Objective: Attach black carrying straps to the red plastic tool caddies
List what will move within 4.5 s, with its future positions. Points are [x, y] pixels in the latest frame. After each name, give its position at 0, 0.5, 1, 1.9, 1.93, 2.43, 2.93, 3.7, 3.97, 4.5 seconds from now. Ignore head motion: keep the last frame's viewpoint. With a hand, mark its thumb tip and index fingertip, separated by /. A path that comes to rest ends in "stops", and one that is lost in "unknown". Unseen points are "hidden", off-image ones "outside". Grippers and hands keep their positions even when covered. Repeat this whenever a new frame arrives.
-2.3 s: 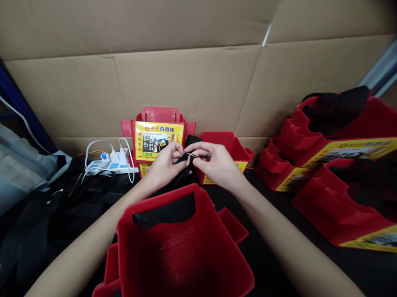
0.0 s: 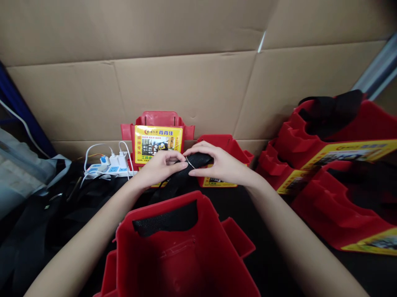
red plastic tool caddy: [181, 249] [181, 249] [181, 249] [181, 249] [181, 249] [181, 249] [181, 249] [191, 254] [191, 216] [192, 224]
black carrying strap: [189, 167] [190, 167] [180, 170] [177, 171] [176, 171] [179, 172] [180, 166] [194, 194] [201, 172] [207, 189]
left hand: [188, 165]/[188, 166] [187, 159]/[184, 165] [167, 171]/[168, 167] [168, 174]/[160, 171] [169, 174]/[162, 171] [182, 178]/[181, 176] [182, 172]/[181, 173] [174, 218]/[171, 230] [178, 183]/[178, 188] [190, 199]/[192, 208]
right hand: [192, 171]/[184, 155] [196, 171]/[192, 163] [196, 171]/[192, 161] [186, 177]/[190, 167] [186, 177]/[190, 166] [185, 173]/[180, 164] [187, 172]/[183, 160] [214, 186]/[197, 190] [227, 160]/[209, 150] [212, 184]/[189, 182]

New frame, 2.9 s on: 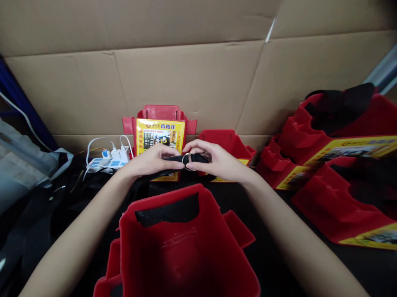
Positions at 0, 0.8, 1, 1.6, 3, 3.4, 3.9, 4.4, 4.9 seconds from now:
red plastic tool caddy: [184, 244] [193, 242] [193, 208] [193, 215] [194, 212] stops
black carrying strap: [182, 160] [196, 186] [203, 165] [209, 182] [188, 186] [188, 186] [188, 181] [188, 185] [197, 187]
left hand: [184, 166]/[183, 167] [177, 209]/[173, 221] [181, 176]/[180, 181] [192, 192]/[194, 200] [180, 200]/[190, 214] [172, 166]/[184, 164] [175, 158]/[180, 156] [175, 160]/[181, 159] [174, 164]/[177, 162]
right hand: [189, 165]/[185, 154] [216, 179]/[199, 183] [230, 154]/[212, 144] [214, 177]/[191, 175] [207, 174]/[189, 163] [218, 179]/[204, 174] [219, 166]/[202, 163] [219, 172]/[210, 172] [216, 164]/[213, 167]

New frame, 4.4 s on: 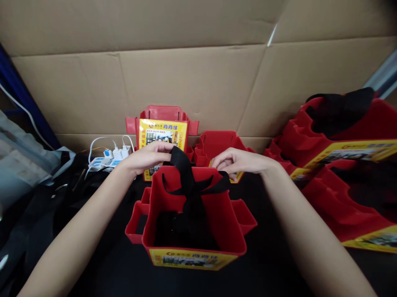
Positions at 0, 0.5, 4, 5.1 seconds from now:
red plastic tool caddy: [191, 219] [191, 219] outside outside
black carrying strap: [189, 186] [201, 187] hidden hidden
left hand: [177, 160]/[184, 159] [176, 163]/[179, 162] [182, 235]/[193, 219] [182, 235]/[192, 218]
right hand: [220, 172]/[212, 172] [217, 165]/[214, 167] outside [394, 170]/outside

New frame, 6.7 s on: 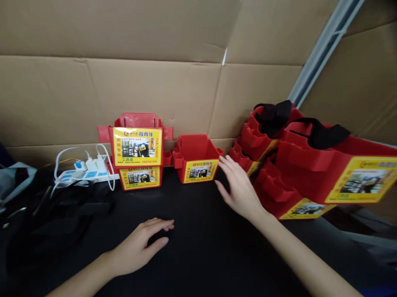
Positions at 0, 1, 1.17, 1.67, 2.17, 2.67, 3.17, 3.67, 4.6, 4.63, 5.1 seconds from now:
red plastic tool caddy: [197, 160] [172, 214] [165, 229] [165, 229] [165, 229] [165, 229] [165, 229] [168, 224] [148, 226] stops
black carrying strap: hidden [85, 196] [99, 176] [160, 141] [166, 142] [159, 153] [161, 164] [183, 164] [195, 181] stops
left hand: [166, 239]/[175, 221] [100, 200]/[100, 199] [112, 171]/[116, 172] [139, 153]/[126, 162] [114, 136]/[111, 145] [136, 158]/[133, 162] [160, 168]/[163, 167] [163, 187]/[160, 186] [151, 186]/[148, 189] stops

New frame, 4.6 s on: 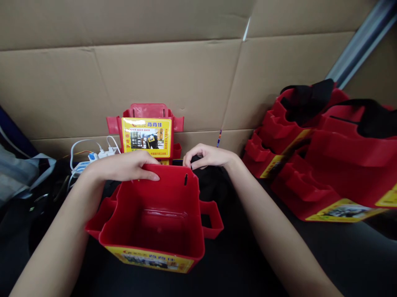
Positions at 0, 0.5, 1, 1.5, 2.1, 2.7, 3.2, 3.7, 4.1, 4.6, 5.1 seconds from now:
red plastic tool caddy: [158, 219] [158, 218] [157, 218] [162, 222] [163, 215] [169, 217] [171, 219] [168, 216] [167, 222] [159, 234] [159, 234]
black carrying strap: [208, 175] [208, 177] [206, 178] [196, 178] [189, 176] [181, 174] [184, 177] [186, 197] [170, 182] [151, 209] [155, 207]
left hand: [160, 178]/[156, 181] [160, 178]/[158, 181] [159, 177]/[155, 182] [191, 176]/[186, 176] unknown
right hand: [189, 169]/[187, 169] [183, 168]/[181, 168] [184, 174]/[182, 171] [189, 173]/[178, 168] [188, 172]/[176, 166] [190, 171]/[178, 168] [191, 172]/[180, 171] [192, 173]/[186, 172] [204, 174]/[191, 171] [198, 184]/[191, 186] [219, 144]/[212, 143]

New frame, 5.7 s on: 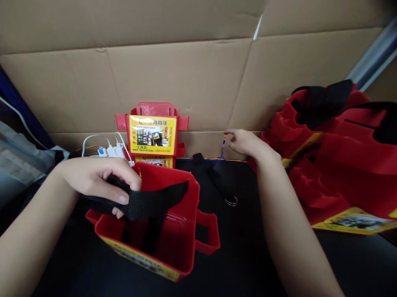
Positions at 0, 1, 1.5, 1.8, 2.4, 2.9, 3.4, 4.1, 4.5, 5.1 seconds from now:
red plastic tool caddy: [155, 223] [155, 223] [155, 223] [155, 223] [180, 198] [174, 200] [173, 200] [182, 203] [185, 207] [188, 209]
black carrying strap: [152, 200] [169, 165] [193, 159] [198, 169] [169, 197] [170, 193] [167, 194] [182, 191] [170, 199] [152, 196]
left hand: [133, 200]/[124, 214] [162, 164]/[163, 161] [129, 147]/[119, 150] [194, 165]/[180, 167] [146, 152]/[150, 159] [145, 161]/[152, 168] [144, 162]/[148, 168] [142, 180]/[144, 183] [143, 181]/[144, 183] [133, 164]/[139, 168]
right hand: [227, 140]/[221, 132] [174, 166]/[160, 141] [260, 142]/[261, 164] unknown

